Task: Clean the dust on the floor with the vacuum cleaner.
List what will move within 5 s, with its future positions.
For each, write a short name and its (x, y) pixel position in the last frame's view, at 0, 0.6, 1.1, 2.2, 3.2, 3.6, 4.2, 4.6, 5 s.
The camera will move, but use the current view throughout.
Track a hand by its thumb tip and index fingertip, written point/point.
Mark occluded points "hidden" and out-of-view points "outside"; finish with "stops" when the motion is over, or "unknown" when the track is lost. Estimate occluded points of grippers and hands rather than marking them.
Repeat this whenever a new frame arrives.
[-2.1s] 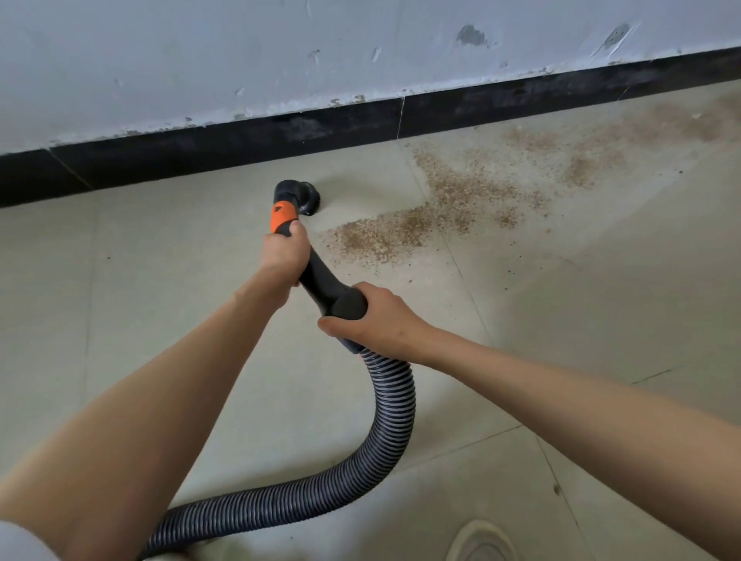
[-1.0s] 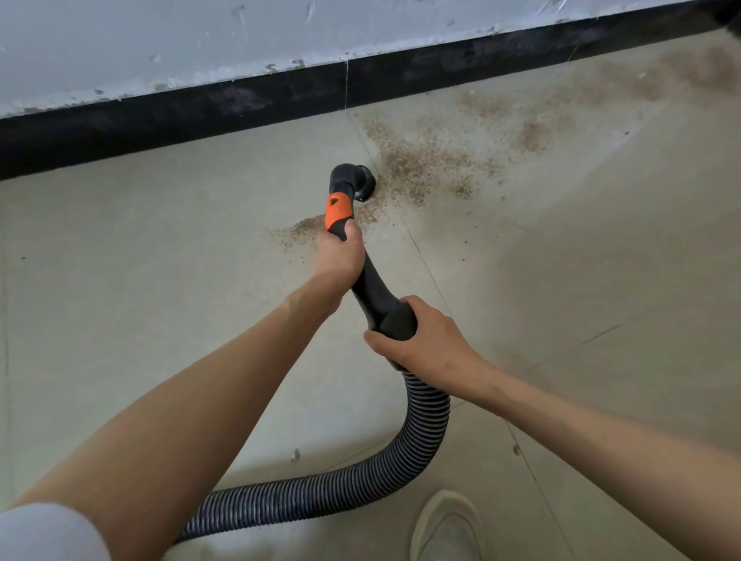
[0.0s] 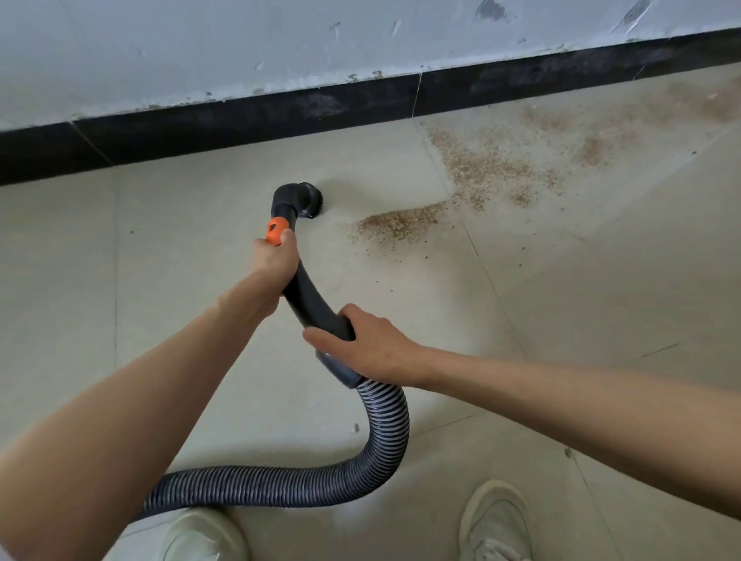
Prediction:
black and orange vacuum wand with hose: (301, 291) (376, 306) (439, 271) (332, 329) (397, 284) (353, 334) (462, 326) (388, 315) (360, 369)
left hand: (287, 229)/(282, 246) (368, 243)/(358, 257) (438, 211)/(420, 222) (326, 265)/(320, 277) (396, 227)/(385, 234) (344, 272)/(337, 282) (463, 263)/(449, 269) (381, 256)/(370, 264) (345, 303)/(339, 313)
right hand: (303, 330)/(331, 333) (376, 326)/(391, 343) (438, 280)/(445, 307) (322, 353)/(340, 369) (392, 295)/(403, 318) (348, 356)/(368, 376) (455, 337)/(465, 366) (386, 331)/(404, 357) (356, 393)/(381, 419)

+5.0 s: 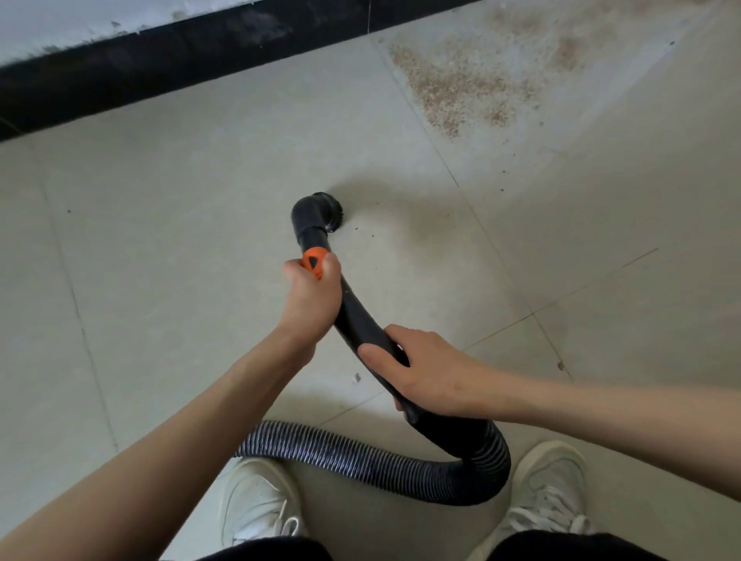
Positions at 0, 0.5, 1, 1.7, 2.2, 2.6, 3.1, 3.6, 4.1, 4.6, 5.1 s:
black and orange vacuum wand with hose: (353, 320) (398, 297) (459, 300) (434, 326) (416, 337) (434, 382) (386, 363) (361, 148) hidden hidden hidden
left hand: (326, 254)/(321, 267) (388, 227)/(376, 236) (458, 230)/(438, 232) (425, 257)/(407, 261) (403, 271)/(383, 273) (427, 309)/(401, 305) (356, 299)/(336, 305) (336, 41)/(299, 48) unknown
right hand: (354, 344)/(382, 366) (395, 316)/(410, 343) (458, 316)/(462, 346) (434, 346)/(446, 378) (422, 353)/(436, 388) (437, 402)/(449, 433) (395, 377)/(418, 407) (368, 169)/(386, 219) unknown

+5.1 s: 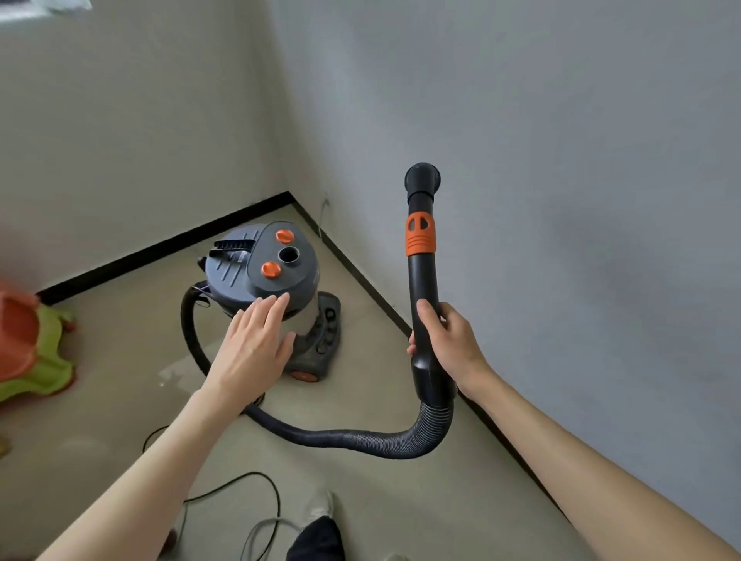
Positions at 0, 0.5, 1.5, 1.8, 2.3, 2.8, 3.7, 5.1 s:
black and orange vacuum wand with hose: (424, 280) (318, 228) (328, 267) (347, 280) (411, 329) (486, 406) (584, 545) outside
gray canister vacuum cleaner: (264, 275) (264, 275) (279, 282) (305, 302) (355, 330) (416, 368) (469, 414) (469, 414)
left hand: (288, 339)/(282, 299) (247, 274)/(244, 251) (287, 264)/(272, 253) (315, 282)/(300, 270) (369, 319)/(357, 296) (442, 367)/(432, 336) (486, 464)/(496, 436) outside
right hand: (418, 303)/(416, 318) (315, 238)/(319, 251) (326, 273)/(327, 285) (344, 287)/(345, 300) (406, 341)/(403, 353) (478, 416)/(468, 428) (569, 554)/outside outside

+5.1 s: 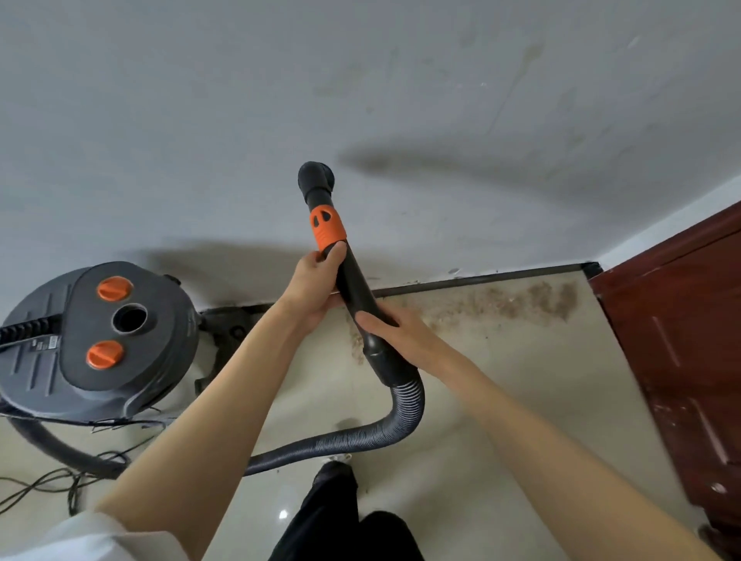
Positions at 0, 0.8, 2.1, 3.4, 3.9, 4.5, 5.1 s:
black and orange vacuum wand with hose: (351, 280) (365, 349) (397, 351) (369, 364) (415, 355) (401, 353) (381, 374)
left hand: (344, 247)/(348, 260) (356, 336)/(356, 344) (391, 338)/(391, 343) (361, 348)/(361, 355) (412, 338)/(410, 345) (398, 335)/(393, 341) (373, 358)/(376, 367)
right hand: (355, 317)/(362, 332) (386, 364)/(391, 366) (403, 363)/(410, 365) (376, 374)/(381, 377) (418, 365)/(422, 371) (404, 362)/(409, 369) (386, 384)/(393, 388)

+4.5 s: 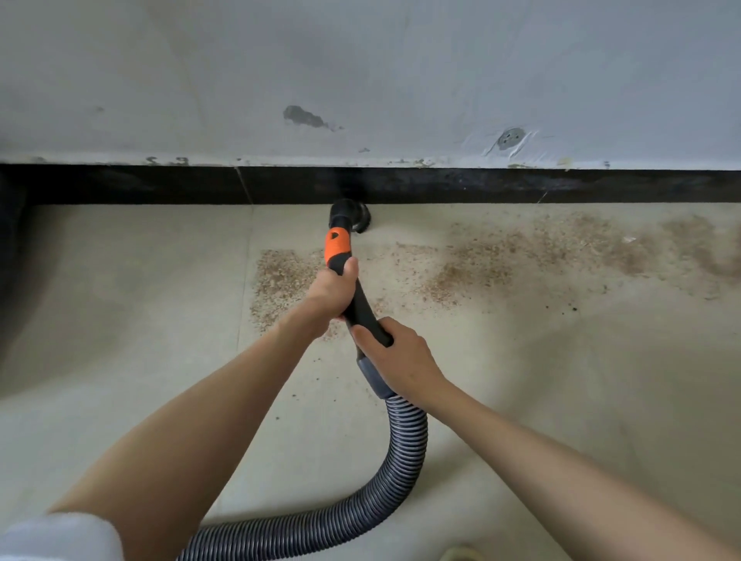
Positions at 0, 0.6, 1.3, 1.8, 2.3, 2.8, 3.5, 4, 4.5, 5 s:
black and orange vacuum wand with hose: (357, 304) (283, 351) (425, 335) (330, 328) (274, 366) (294, 371) (320, 397) (406, 386) (441, 331) (429, 360)
left hand: (353, 257)/(346, 279) (273, 304)/(277, 332) (428, 287)/(417, 312) (320, 280)/(316, 299) (262, 315)/(262, 338) (285, 318)/(286, 339) (312, 344)/(314, 371) (400, 327)/(401, 354) (443, 287)/(430, 306) (435, 316)/(423, 330)
right hand: (354, 325)/(369, 348) (285, 380)/(309, 395) (426, 361)/(434, 384) (333, 352)/(352, 369) (282, 395)/(301, 418) (297, 402)/(319, 423) (325, 433)/(347, 448) (406, 414)/(418, 437) (434, 348)/(447, 376) (424, 383)/(432, 411)

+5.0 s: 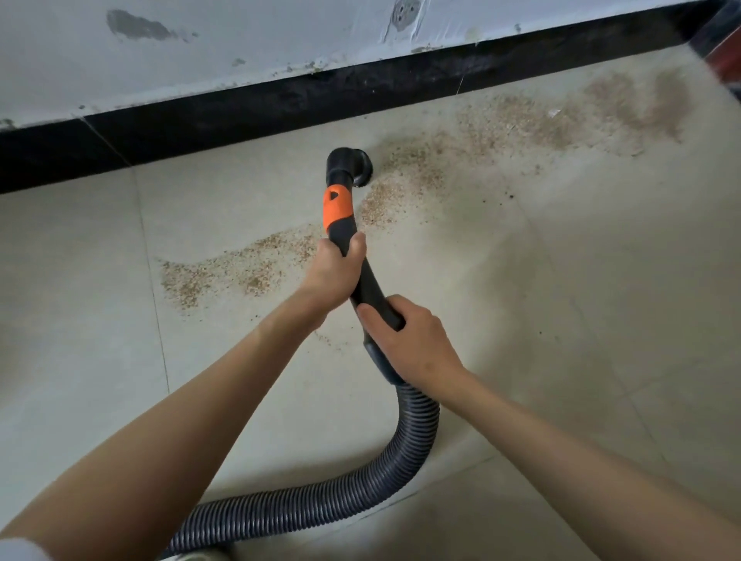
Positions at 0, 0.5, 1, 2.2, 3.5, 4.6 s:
black and orange vacuum wand with hose: (364, 280) (373, 304) (371, 291) (395, 320) (351, 319) (309, 336)
left hand: (361, 232)/(354, 253) (374, 256)/(369, 279) (369, 241)/(365, 263) (410, 272)/(394, 284) (363, 336)/(335, 331) (317, 352)/(289, 344)
right hand: (360, 304)/(376, 330) (367, 334)/(389, 361) (365, 316)/(384, 341) (385, 344)/(385, 365) (361, 263)/(357, 272) (319, 259)/(317, 277)

